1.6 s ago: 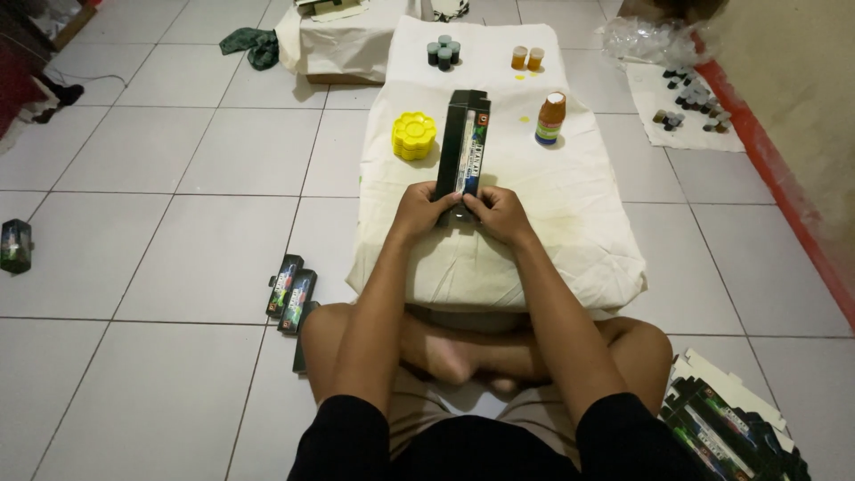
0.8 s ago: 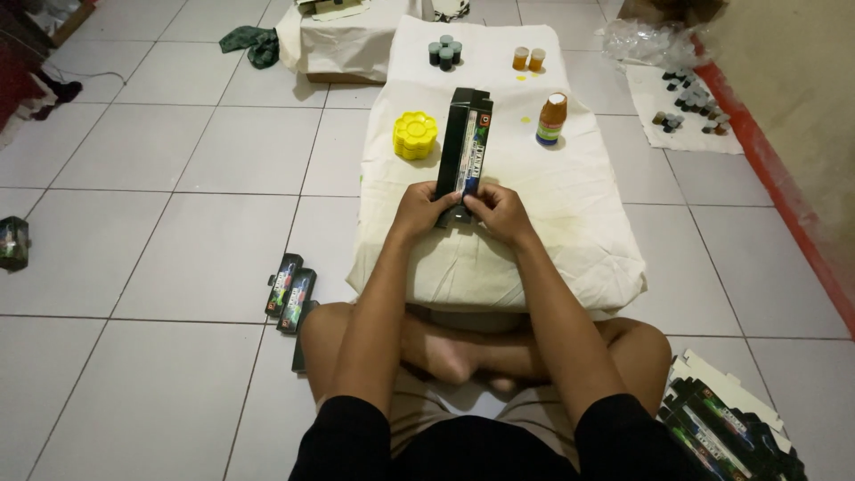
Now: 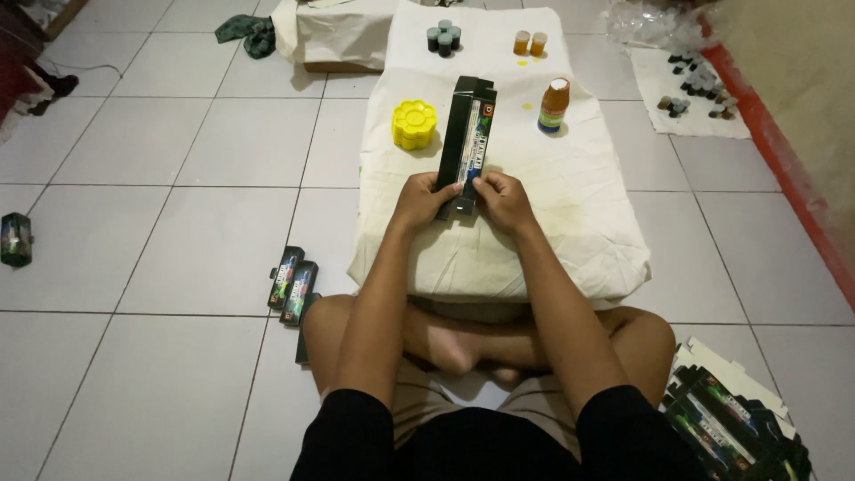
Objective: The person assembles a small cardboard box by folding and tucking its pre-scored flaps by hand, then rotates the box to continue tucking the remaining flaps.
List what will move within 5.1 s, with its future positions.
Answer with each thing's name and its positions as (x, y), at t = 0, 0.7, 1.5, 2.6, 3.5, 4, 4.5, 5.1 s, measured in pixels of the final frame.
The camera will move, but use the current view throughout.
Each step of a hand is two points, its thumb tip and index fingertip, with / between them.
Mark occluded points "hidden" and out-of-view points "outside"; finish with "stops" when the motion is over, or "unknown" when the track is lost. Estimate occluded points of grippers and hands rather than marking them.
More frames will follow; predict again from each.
black printed cardboard box: (466, 143) (459, 162) (455, 174) (465, 175) (474, 176) (472, 178) (470, 181) (474, 191)
left hand: (463, 185)/(457, 191) (452, 185)/(447, 170) (459, 188)/(449, 166) (463, 184)/(458, 181) (468, 197)/(462, 198) (468, 194)/(462, 198) (465, 184)/(457, 192) (468, 188)/(465, 200)
right hand: (474, 181)/(474, 195) (471, 191)/(471, 169) (461, 191)/(460, 162) (468, 190)/(482, 150) (472, 177)/(492, 153) (471, 174)/(492, 154) (475, 169)/(487, 158) (472, 171)/(485, 154)

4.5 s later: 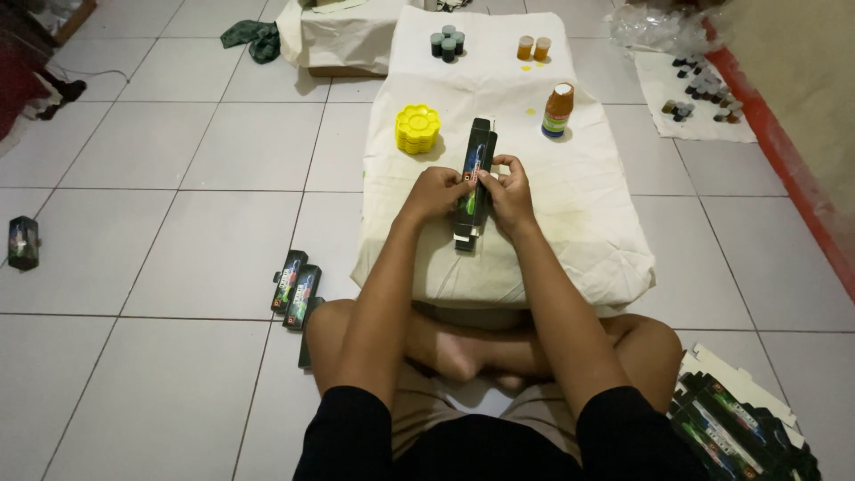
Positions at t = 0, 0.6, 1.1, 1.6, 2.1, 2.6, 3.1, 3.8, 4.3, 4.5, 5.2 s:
black printed cardboard box: (474, 183) (478, 193) (475, 195) (473, 200) (474, 207) (471, 211) stops
right hand: (480, 171)/(492, 160) (476, 173)/(489, 156) (476, 170)/(479, 169) (478, 170)/(480, 179) (473, 173)/(475, 184) (486, 164)/(479, 182) (473, 170)/(476, 187) stops

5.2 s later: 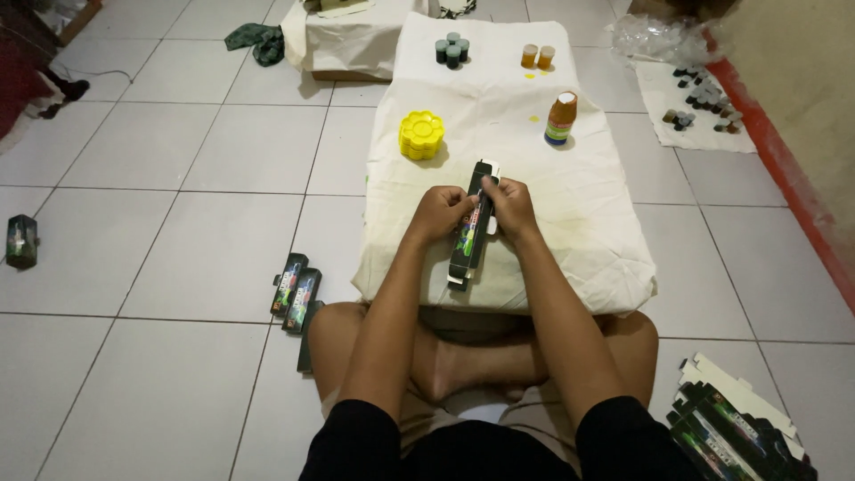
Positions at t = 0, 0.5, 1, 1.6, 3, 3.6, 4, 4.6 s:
black printed cardboard box: (473, 224) (474, 225) (474, 225) (471, 206) (460, 173) (468, 175) stops
left hand: (475, 203)/(466, 216) (473, 200)/(466, 215) (475, 203)/(468, 216) (449, 178)/(466, 178) (468, 181)/(461, 194) (456, 173)/(451, 187) (451, 173)/(451, 189) (446, 172)/(442, 186)
right hand: (483, 178)/(484, 197) (490, 171)/(487, 196) (479, 182)/(486, 197) (492, 170)/(498, 188) (481, 180)/(489, 203) (490, 172)/(482, 198) (494, 172)/(489, 187) (494, 171)/(497, 183)

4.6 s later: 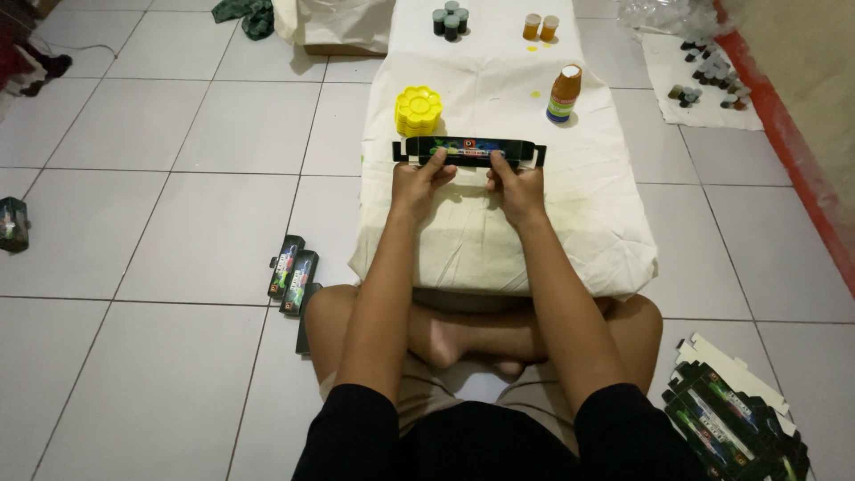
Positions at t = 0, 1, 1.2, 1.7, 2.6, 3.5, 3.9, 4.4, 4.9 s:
left hand: (443, 152)/(439, 166) (443, 157)/(437, 162) (450, 159)/(445, 166) (445, 157)/(444, 167) (449, 158)/(443, 166) (442, 154)/(440, 166) (445, 159)/(442, 170) (449, 163)/(443, 171) (430, 152)/(417, 154)
right hand: (494, 150)/(496, 162) (500, 146)/(494, 164) (496, 150)/(491, 170) (492, 151)/(493, 174) (497, 149)/(493, 173) (504, 145)/(492, 174) (496, 150)/(490, 174) (484, 158)/(489, 176) (499, 154)/(528, 141)

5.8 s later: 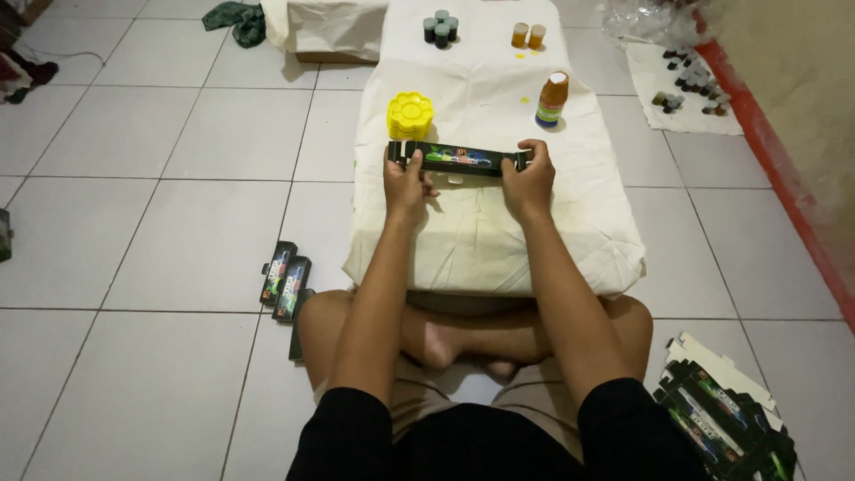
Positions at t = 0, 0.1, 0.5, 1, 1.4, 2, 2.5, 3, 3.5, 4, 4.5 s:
left hand: (416, 152)/(406, 144) (416, 152)/(407, 146) (429, 157)/(421, 155) (424, 154)/(415, 162) (416, 153)/(406, 164) (420, 150)/(409, 159) (428, 158)/(421, 157) (424, 151)/(420, 157) (454, 171)/(432, 155) (434, 156)/(440, 163) (457, 178)/(433, 140)
right hand: (508, 163)/(519, 148) (504, 167)/(514, 154) (495, 159)/(506, 149) (500, 159)/(512, 144) (517, 166)/(517, 136) (508, 161)/(512, 141) (512, 172)/(508, 153) (509, 176)/(507, 151) (477, 174)/(480, 155) (475, 177)/(468, 158) (479, 170)/(493, 145)

